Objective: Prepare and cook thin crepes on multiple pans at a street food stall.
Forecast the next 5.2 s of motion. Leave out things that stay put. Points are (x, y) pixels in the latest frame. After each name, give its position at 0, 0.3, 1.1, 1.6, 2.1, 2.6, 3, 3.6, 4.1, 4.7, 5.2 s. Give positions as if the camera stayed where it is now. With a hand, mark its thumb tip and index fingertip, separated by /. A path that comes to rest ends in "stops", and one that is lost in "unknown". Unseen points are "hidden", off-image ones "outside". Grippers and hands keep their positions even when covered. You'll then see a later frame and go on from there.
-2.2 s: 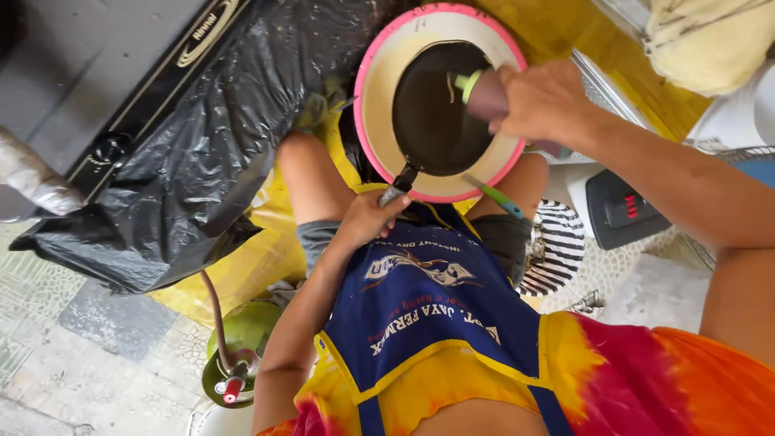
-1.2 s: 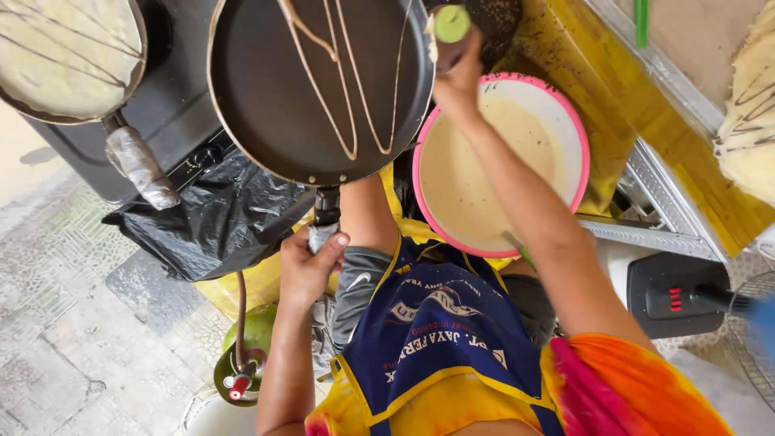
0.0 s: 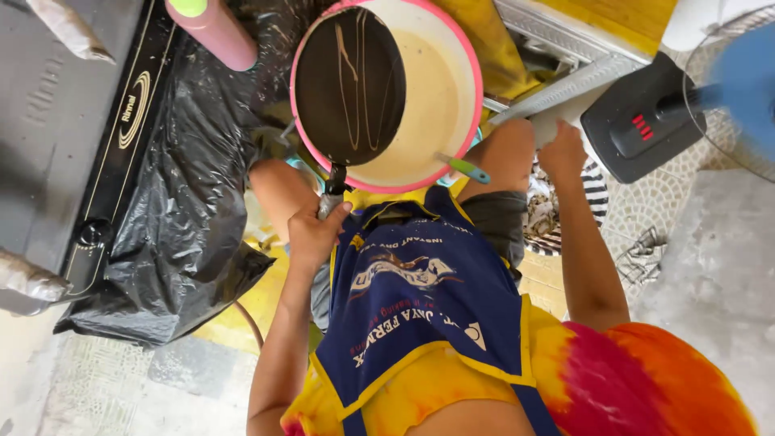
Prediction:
black crepe pan with wrapped handle: (350, 85) (333, 98) (342, 79) (314, 62) (330, 51) (389, 101) (406, 80) (421, 79) (407, 79) (368, 91) (351, 93)
ladle with green handle: (460, 166) (448, 156) (454, 104) (428, 40) (410, 92) (441, 89) (471, 71) (455, 55) (447, 44) (451, 134) (448, 161)
left hand: (349, 205)/(336, 221) (337, 203)/(320, 214) (329, 155)/(315, 178) (310, 141)/(325, 166) (360, 162)/(368, 175) (368, 162)/(361, 180) (377, 188)/(373, 197) (384, 194)/(384, 205) (371, 192)/(374, 204) (308, 182)/(298, 188) (321, 184)/(313, 185)
right hand: (549, 145)/(560, 121) (458, 163)/(465, 154) (511, 129)/(512, 97) (498, 87)/(481, 53) (488, 130)/(472, 110) (489, 129)/(491, 104) (530, 127)/(533, 101) (508, 111)/(509, 86) (499, 102)/(501, 73) (479, 156)/(481, 155) (463, 173)/(460, 159)

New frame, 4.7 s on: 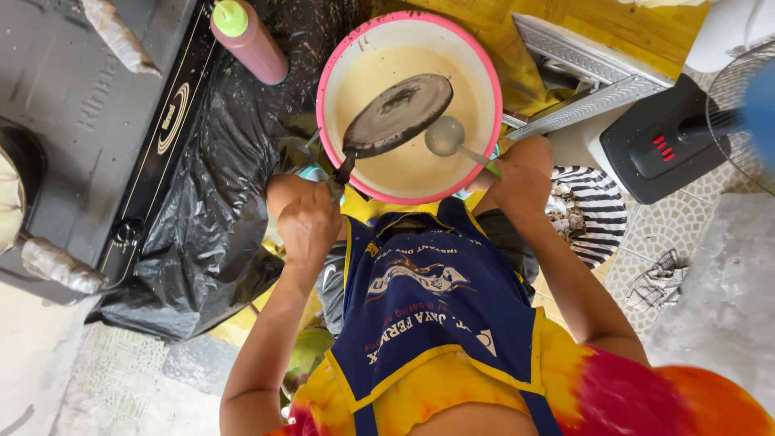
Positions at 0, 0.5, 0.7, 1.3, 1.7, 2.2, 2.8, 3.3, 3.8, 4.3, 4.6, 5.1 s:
black crepe pan with wrapped handle: (398, 115) (384, 112) (386, 108) (221, 118) outside (59, 282) stops
black crepe pan with wrapped handle: (10, 200) (10, 200) (10, 200) (3, 221) (144, 43) outside outside outside (124, 226) (372, 126) (426, 115) (365, 109)
chocolate squeeze bottle with green cap: (249, 44) (249, 44) (249, 44) (249, 44) (249, 44) (249, 44) (249, 44) (250, 43) (251, 43) (417, 142) (483, 166) (448, 78)
ladle with green handle: (470, 154) (465, 179) (478, 183) stops
left hand: (333, 195)/(322, 200) (343, 197)/(336, 197) (362, 200)/(349, 197) (286, 240)/(289, 247) (65, 262)/(94, 264) (35, 313)/(87, 273) (199, 244)/(229, 237) (394, 155)/(361, 118) (257, 289)/(246, 291) (360, 220)/(352, 238) (402, 213)/(393, 228) (351, 225)/(349, 236)
right hand: (497, 176)/(499, 175) (481, 191)/(478, 178) (447, 191)/(453, 170) outside/(3, 288) (74, 136)/(64, 150) (571, 100)/(551, 78) (662, 2)/outside (402, 81)/(379, 120) (254, 80)/(271, 4) (400, 166)/(411, 109) (465, 181)/(481, 140) (420, 83)/(450, 43)

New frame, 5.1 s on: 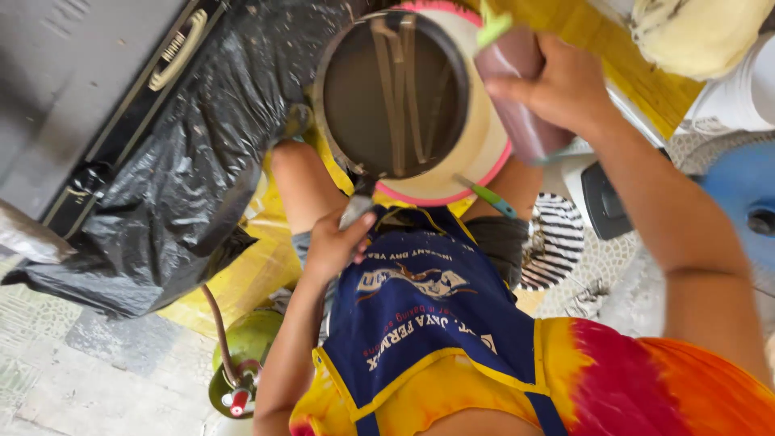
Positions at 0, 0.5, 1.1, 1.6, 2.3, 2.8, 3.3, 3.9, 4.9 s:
black crepe pan with wrapped handle: (392, 94) (112, 139) (404, 115) (406, 82) (382, 67) (406, 34) (468, 122) (483, 109) (451, 120)
chocolate squeeze bottle with green cap: (523, 92) (247, 21) stops
ladle with green handle: (484, 195) (489, 173) (495, 145) (526, 138) (494, 62) (489, 114) (496, 124) (540, 106) (471, 186)
left hand: (369, 217)/(363, 228) (279, 283)/(276, 287) (373, 199)/(355, 216) (358, 162)/(327, 168) (351, 156)/(362, 177) (400, 152)/(402, 168) (426, 177)/(409, 190) (427, 199)/(416, 207) (376, 186)/(370, 188)
right hand: (485, 88)/(517, 55) (262, 51)/outside (523, 157)/(523, 157) (587, 170)/(575, 148) (559, 118)/(551, 88) (566, 170)/(554, 145) (539, 176)/(545, 149) (576, 174)/(588, 152) (486, 201)/(486, 185)

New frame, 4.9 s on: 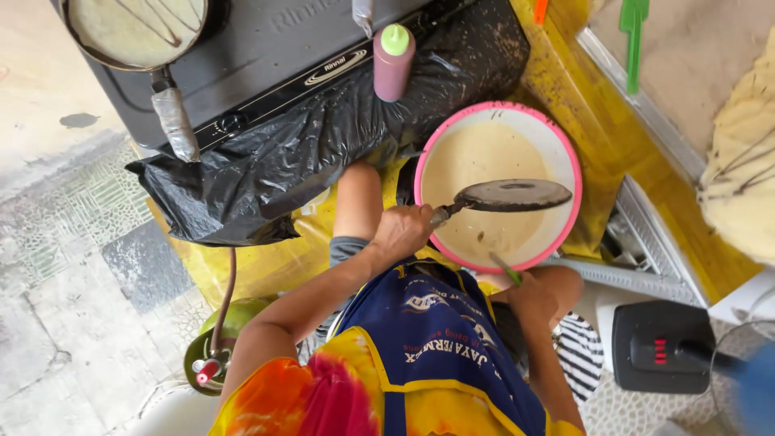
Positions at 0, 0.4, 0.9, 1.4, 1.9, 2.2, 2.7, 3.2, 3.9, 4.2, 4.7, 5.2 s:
black crepe pan with wrapped handle: (512, 195) (518, 161) (520, 79) outside (332, 6) stops
black crepe pan with wrapped handle: (362, 15) (362, 15) outside outside outside (774, 187) (772, 194) (265, 23) (438, 161) (514, 199) (495, 170) (235, 93)
chocolate squeeze bottle with green cap: (392, 63) (392, 63) (392, 63) (392, 63) (392, 63) (392, 63) (392, 63) (392, 63) (515, 203) (557, 237) (581, 213) (385, 59)
ladle with green handle: (505, 268) (513, 282) stops
left hand: (429, 221)/(423, 220) (437, 225)/(423, 218) (450, 163)/(436, 179) outside (313, 59)/(325, 118) (374, 191)/(371, 226) (490, 194)/(485, 202) (363, 212)/(353, 198) (396, 241)/(382, 250) (450, 257)/(433, 264) (430, 242)/(412, 253) (292, 247)/(290, 259)
right hand: (514, 285)/(519, 272) (458, 168)/(472, 165) outside (632, 3)/(604, 8) (714, 249)/(732, 252) (741, 264)/outside (721, 213)/(760, 210) (409, 148)/(423, 161) (482, 208)/(517, 175) (526, 253)/(562, 223) (547, 213)/(595, 194) (364, 87)/(405, 48)

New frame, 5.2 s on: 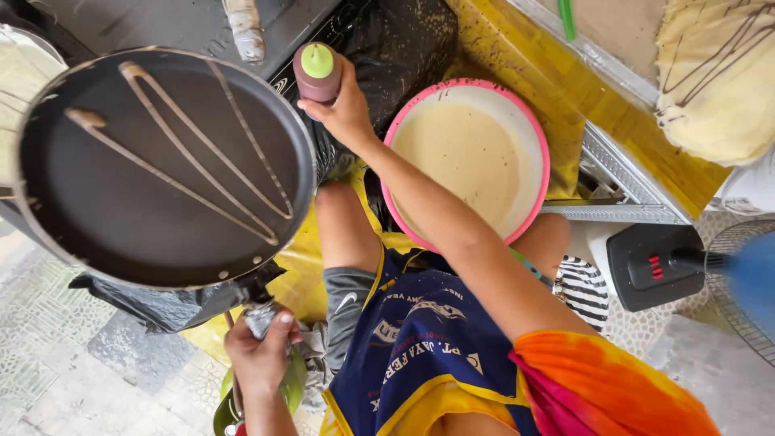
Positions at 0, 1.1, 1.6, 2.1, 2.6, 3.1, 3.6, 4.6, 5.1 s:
black crepe pan with wrapped handle: (166, 167) (448, 152) (436, 123) (438, 119) (493, 177) (509, 166) (488, 152) (490, 180) (483, 173)
ladle with green handle: (528, 265) (557, 206) (530, 155) (528, 161) (539, 180) (550, 198) (551, 220) (507, 242) (523, 250)
left hand: (288, 309)/(291, 321) (398, 212)/(370, 216) (404, 184)/(399, 207) (425, 216)/(427, 230) (459, 215)/(444, 233) (454, 247)/(441, 254) (443, 238)/(435, 250) (406, 230)/(398, 231) (398, 234)/(393, 238)
right hand: (304, 109)/(334, 53) (612, 241)/(609, 221) (582, 205)/(585, 183) (591, 221)/(589, 195) (574, 236)/(585, 213) (589, 257)/(600, 234) (595, 273)/(610, 258) (518, 254)/(517, 241) (354, 262)/(348, 247)

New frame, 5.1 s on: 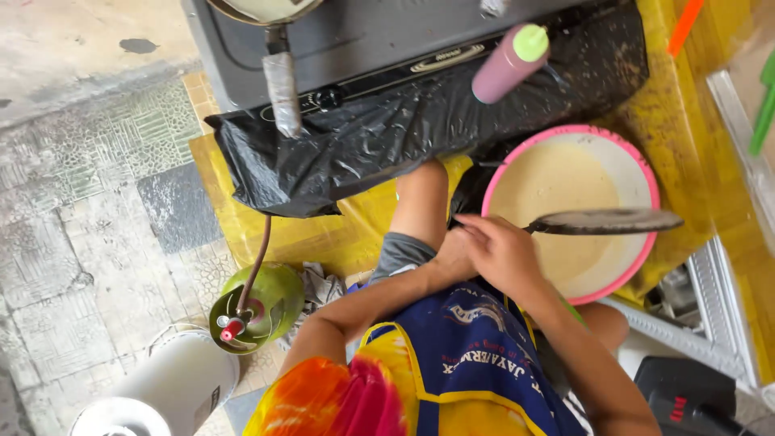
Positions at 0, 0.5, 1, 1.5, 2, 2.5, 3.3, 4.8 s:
black crepe pan with wrapped handle: (264, 6) outside outside (591, 150) (620, 156) (652, 163) outside (436, 34)
black crepe pan with wrapped handle: (605, 222) (585, 141) outside (299, 112) stops
left hand: (490, 232)/(484, 232) (447, 175)/(440, 179) (286, 59)/(298, 86) (175, 267)/(204, 268) (247, 316)/(230, 330) (243, 319)/(240, 328) (317, 275)/(306, 275) (489, 238)/(485, 216)
right hand: (456, 231)/(458, 215) (249, 34)/(246, 51) (655, 185)/(601, 136) (646, 331)/(602, 279) (664, 327)/(655, 291) (662, 355)/(634, 289) outside/(765, 321) (479, 158)/(479, 142)

